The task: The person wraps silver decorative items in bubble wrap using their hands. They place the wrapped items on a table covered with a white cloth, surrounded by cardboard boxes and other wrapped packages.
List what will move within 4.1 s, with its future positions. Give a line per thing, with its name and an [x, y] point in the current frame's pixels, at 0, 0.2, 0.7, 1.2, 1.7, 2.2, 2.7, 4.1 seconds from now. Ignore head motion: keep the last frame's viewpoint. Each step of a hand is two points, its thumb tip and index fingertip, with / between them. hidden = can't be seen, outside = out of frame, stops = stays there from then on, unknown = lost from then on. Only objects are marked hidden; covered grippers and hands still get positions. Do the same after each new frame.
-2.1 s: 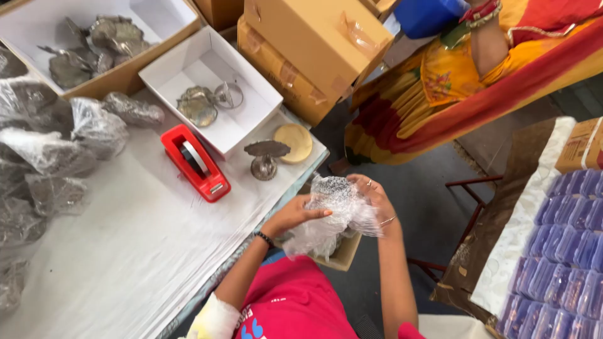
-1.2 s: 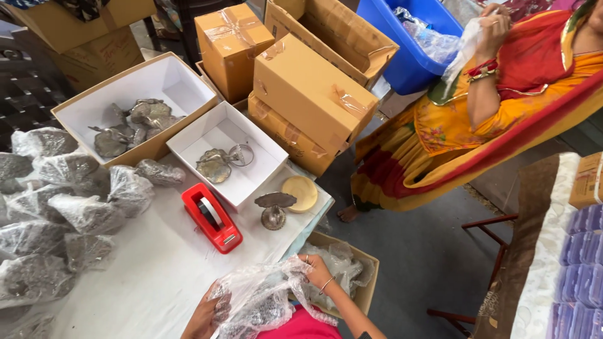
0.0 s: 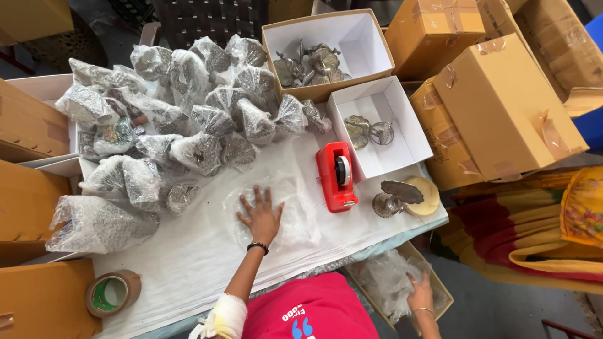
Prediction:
clear bubble wrap sheet: [273, 209] [271, 206] [266, 205] [264, 218] [274, 219] [264, 219] [250, 191] [245, 209]
left hand: [284, 207]/[270, 188] [273, 202]/[264, 189] [272, 217]/[268, 198] [263, 215]/[255, 201] [277, 219]/[271, 200] [272, 231]/[268, 208] [266, 187]/[272, 173] [280, 204]/[263, 184]
right hand: [414, 292]/[406, 272] [398, 266]/[394, 255] [291, 252]/[283, 249] [308, 254]/[299, 256] [270, 189]/[267, 188] [345, 159]/[303, 154] [338, 188]/[304, 174] [278, 191]/[279, 191]

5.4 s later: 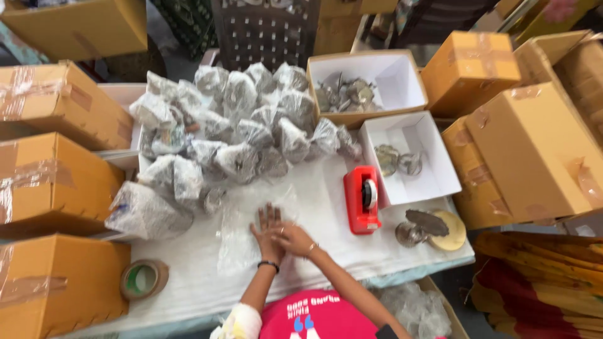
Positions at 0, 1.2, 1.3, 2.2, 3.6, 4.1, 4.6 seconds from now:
clear bubble wrap sheet: [256, 226] [271, 230] [278, 231] [293, 221] [290, 222] [292, 218] [300, 206]
left hand: [283, 224]/[274, 205] [283, 243]/[281, 224] [291, 247]/[293, 229] [273, 232]/[271, 220] [277, 213]/[277, 205] [297, 240]/[295, 221] [304, 232]/[300, 215]
right hand: [284, 231]/[275, 226] [314, 270]/[309, 243] [314, 270]/[308, 243] [326, 228]/[318, 228] [314, 246]/[315, 224] [327, 217]/[324, 204] [362, 120]/[360, 116]

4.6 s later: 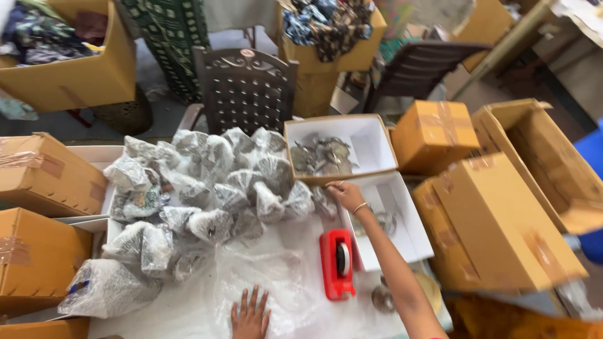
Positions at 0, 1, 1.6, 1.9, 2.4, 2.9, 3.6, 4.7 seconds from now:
clear bubble wrap sheet: [264, 282] [260, 276] [256, 279] [252, 284] [255, 291] [259, 300] [253, 302] [230, 310]
small silver pedestal dish: hidden [308, 170] [284, 245] [260, 293] [262, 298] [260, 314] [253, 314] [253, 314]
left hand: [269, 310]/[265, 290] [274, 296]/[263, 281] [268, 310]/[253, 289] [271, 331]/[246, 305] outside/[241, 319] outside/[245, 328] [229, 320]/[215, 315] [212, 324]/[188, 319]
right hand: [331, 188]/[329, 184] [310, 171]/[306, 169] [294, 234]/[286, 232] [263, 297]/[264, 294] [267, 298]/[266, 295] [264, 305]/[263, 308] [273, 313]/[283, 288] [258, 332]/[249, 321]

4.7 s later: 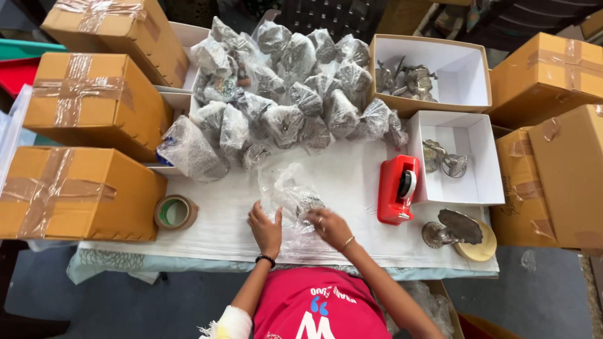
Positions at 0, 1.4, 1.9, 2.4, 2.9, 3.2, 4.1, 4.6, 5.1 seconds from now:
clear bubble wrap sheet: [294, 202] [331, 223] [331, 222] [330, 220] [327, 216] [327, 218] [328, 224] [331, 227] [334, 219]
small silver pedestal dish: [309, 209] [337, 226] [336, 222] [339, 222] [336, 218] [338, 220] [335, 223] [336, 226] [341, 219]
left hand: [278, 208]/[261, 198] [326, 222]/[313, 223] [328, 230]/[334, 216] [330, 226]/[336, 213] [335, 224]/[329, 197] [332, 223]/[328, 196] [328, 213]/[324, 209] [329, 215]/[328, 215] [330, 210]/[329, 207]
right hand: [313, 227]/[306, 217] [345, 218]/[348, 210] [396, 223]/[395, 218] [410, 223]/[398, 222] [389, 238]/[407, 229] [364, 212]/[353, 208] [342, 218]/[338, 216] [336, 218]/[336, 208] [343, 205]/[334, 197]

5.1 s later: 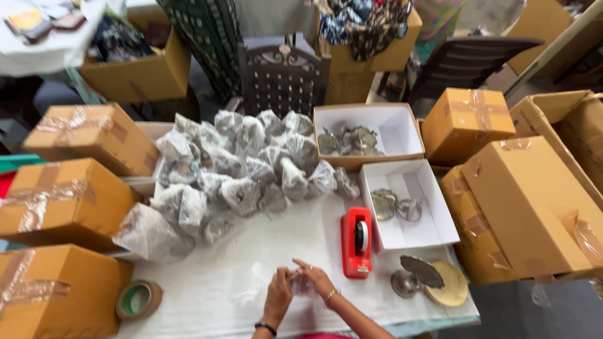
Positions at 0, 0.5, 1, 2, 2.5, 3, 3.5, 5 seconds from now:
clear bubble wrap sheet: [294, 284] [303, 293] [300, 277] [297, 282] [298, 279] [291, 284] [286, 274] [288, 244]
small silver pedestal dish: [300, 283] [306, 293] [301, 280] [298, 280] [298, 280] [298, 280] [299, 280] [290, 256]
left hand: [290, 275]/[287, 272] [297, 284]/[301, 282] [282, 253]/[273, 252] [285, 306]/[287, 281] [286, 300]/[286, 276] [283, 303]/[283, 284] [275, 280]/[280, 287] [289, 239]/[294, 238]
right hand: [302, 268]/[294, 261] [307, 280]/[300, 275] [307, 271]/[307, 267] outside outside outside [296, 261]/[306, 249] [293, 236]/[297, 229]

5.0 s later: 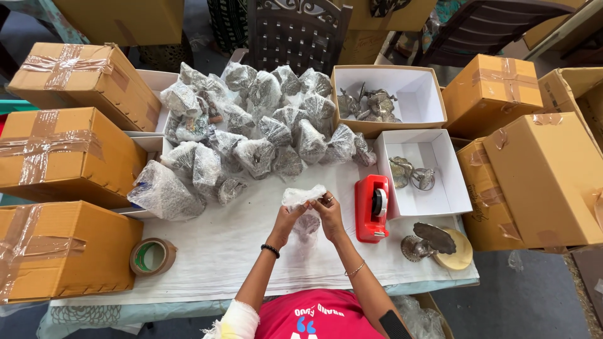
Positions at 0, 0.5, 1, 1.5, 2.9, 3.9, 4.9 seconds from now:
clear bubble wrap sheet: [304, 209] [302, 206] [306, 210] [304, 209] [308, 229] [305, 221] [299, 224]
left hand: [306, 204]/[309, 203] [297, 193]/[300, 186] [304, 197]/[308, 187] [304, 198]/[293, 181] [309, 225]/[297, 215] [307, 242]/[306, 228] [303, 240]/[301, 229]
right hand: [310, 201]/[313, 194] [304, 200]/[308, 195] [309, 200]/[306, 180] [310, 196]/[308, 188] [317, 236]/[312, 224] [324, 240]/[309, 236] [380, 239]/[384, 233]

